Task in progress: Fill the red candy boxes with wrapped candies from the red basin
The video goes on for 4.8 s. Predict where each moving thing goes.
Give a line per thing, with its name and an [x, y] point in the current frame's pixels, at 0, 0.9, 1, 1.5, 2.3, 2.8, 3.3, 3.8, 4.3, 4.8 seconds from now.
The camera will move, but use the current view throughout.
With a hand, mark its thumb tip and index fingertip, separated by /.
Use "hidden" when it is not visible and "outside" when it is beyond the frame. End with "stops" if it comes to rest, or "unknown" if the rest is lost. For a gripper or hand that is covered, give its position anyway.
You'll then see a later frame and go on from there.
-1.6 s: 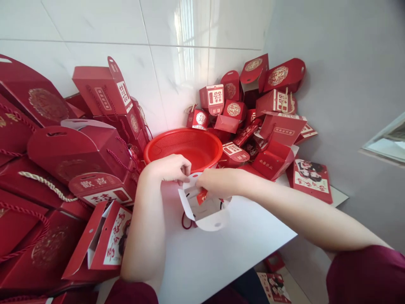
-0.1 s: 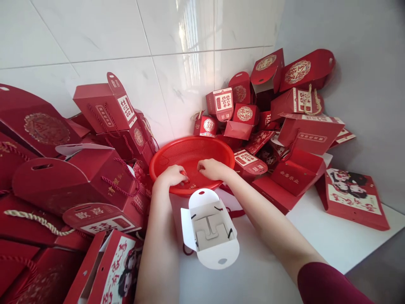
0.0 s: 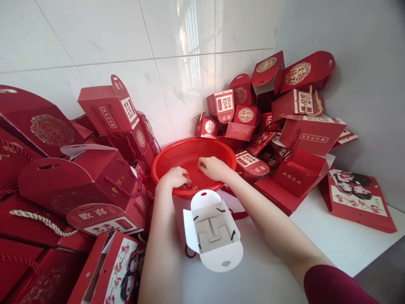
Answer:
orange-red wrapped candy: [187, 181] [182, 175] [183, 176] [186, 172] [200, 159] [206, 163] [202, 168] [208, 163] [204, 165] [202, 166]
red and white wrapped candy: hidden hidden hidden hidden [221, 174] [236, 179] [235, 181] [234, 183] [232, 183] [230, 184]
left hand: [191, 183]/[188, 183] [186, 176]/[183, 178] [186, 177]/[184, 178] [191, 168]/[188, 170] [200, 152]/[199, 158] [202, 153]/[207, 161] [205, 168]/[207, 163] [208, 162]/[204, 164] [202, 157]/[200, 165] [211, 159]/[207, 172]

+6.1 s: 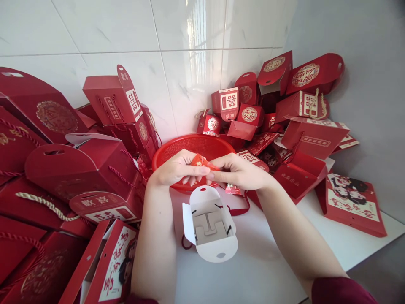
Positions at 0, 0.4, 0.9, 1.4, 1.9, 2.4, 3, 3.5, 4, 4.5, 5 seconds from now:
orange-red wrapped candy: [202, 163] [199, 154] [205, 163] [211, 162] [211, 161] [211, 168] [208, 165] [205, 165] [205, 164] [208, 164] [202, 156]
red and white wrapped candy: [234, 189] [225, 185] [231, 183] [232, 176] [232, 182] [231, 188] [238, 184] [234, 182] stops
left hand: [213, 171]/[204, 179] [209, 164]/[198, 173] [215, 176]/[204, 180] [218, 174]/[214, 172] [214, 162]/[205, 171] [208, 166]/[201, 176] [208, 175]/[201, 174] [206, 175]/[196, 174] [211, 170]/[203, 175] [210, 169]/[200, 174] [214, 161]/[196, 166]
right hand: [207, 176]/[207, 185] [202, 175]/[211, 182] [208, 165]/[222, 177] [211, 161]/[222, 166] [210, 170]/[214, 177] [208, 175]/[210, 182] [214, 161]/[223, 176] [213, 162]/[225, 175] [212, 162]/[226, 175] [211, 164]/[225, 175] [213, 158]/[227, 172]

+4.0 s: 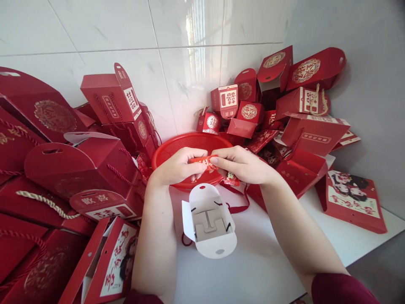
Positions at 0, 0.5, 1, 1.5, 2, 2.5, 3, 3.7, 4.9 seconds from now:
orange-red wrapped candy: [203, 162] [206, 161] [200, 153] [191, 149] [186, 146] [190, 146] [183, 145] [192, 152] [197, 163]
orange-red wrapped candy: hidden hidden hidden hidden hidden hidden hidden [203, 165] [212, 161]
left hand: [209, 167]/[201, 173] [208, 166]/[198, 172] [211, 158]/[194, 164] [192, 149]/[183, 159] [189, 144]/[183, 159] [194, 146]/[188, 160] [187, 145]/[181, 159] [190, 157]/[198, 163] [215, 171]/[207, 173]
right hand: [210, 160]/[224, 172] [209, 161]/[223, 172] [210, 156]/[225, 169] [209, 162]/[215, 171] [198, 180]/[191, 174] unknown

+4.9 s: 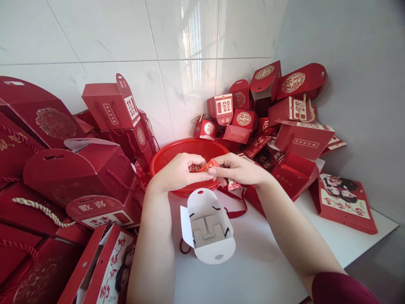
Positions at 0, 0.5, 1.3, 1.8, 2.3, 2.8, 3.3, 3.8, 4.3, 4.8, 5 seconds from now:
orange-red wrapped candy: [196, 168] [194, 167] [192, 166] [191, 183] [196, 176] [192, 182] [192, 183] [187, 182] [188, 185] [203, 256] [200, 294]
orange-red wrapped candy: [210, 166] [210, 168] [207, 162] [210, 171] [211, 167] [211, 171] [210, 174] [207, 173] [205, 167] [246, 281] [251, 279]
left hand: [213, 176]/[205, 178] [211, 165]/[212, 176] [214, 169]/[203, 174] [208, 174]/[200, 185] [210, 163]/[202, 176] [212, 170]/[202, 181] [210, 170]/[198, 183] [204, 168]/[185, 187] [204, 177]/[203, 186] [230, 251]/[218, 264] outside
right hand: [209, 172]/[218, 179] [209, 173]/[213, 185] [210, 162]/[217, 174] [208, 172]/[220, 179] [207, 168]/[212, 178] [207, 178]/[221, 182] [210, 168]/[221, 182] [212, 169]/[225, 182] [219, 168]/[204, 159] [248, 293]/[249, 274] outside/[269, 288]

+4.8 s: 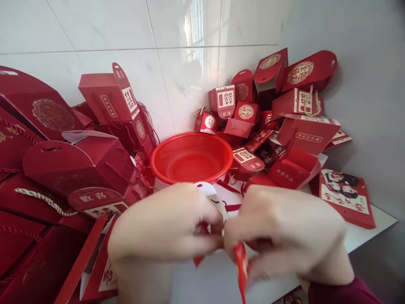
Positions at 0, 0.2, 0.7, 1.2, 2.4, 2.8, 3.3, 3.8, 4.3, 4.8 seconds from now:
orange-red wrapped candy: [201, 245] [197, 279] [206, 265] [193, 230] [200, 229] [200, 229] [200, 229] [200, 229] hidden hidden
orange-red wrapped candy: [241, 269] [246, 266] [235, 257] [224, 224] [208, 221] [208, 221] [208, 221] [208, 221] hidden hidden
handful of red wrapped candies: hidden hidden hidden hidden hidden hidden hidden [199, 158] [206, 220] [206, 220]
left hand: [224, 241]/[212, 253] outside outside/[213, 284] [221, 235]/[202, 252] [171, 162]/[175, 159] [180, 163]/[176, 150] [182, 168]/[182, 167] [182, 167]/[182, 167] [185, 167]/[184, 167] [178, 157]/[181, 156]
right hand: [240, 281]/[242, 263] [249, 302]/[261, 276] [239, 281]/[249, 262] [234, 238]/[242, 235] [210, 159]/[207, 161] [205, 180]/[193, 168] [205, 173]/[202, 166] [201, 160]/[203, 161] [211, 177]/[206, 178] [230, 276]/[204, 208]

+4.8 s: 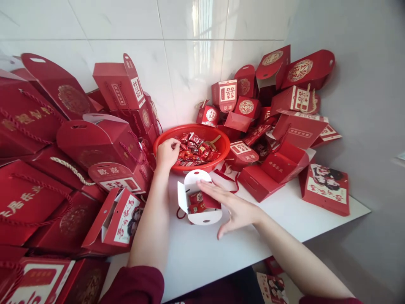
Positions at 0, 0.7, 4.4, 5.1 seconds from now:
left hand: [179, 145]/[182, 145] [200, 197]/[189, 173] unknown
right hand: [216, 238]/[199, 187] [204, 204]/[207, 175] [211, 200]/[207, 201] [254, 160]/[251, 161]

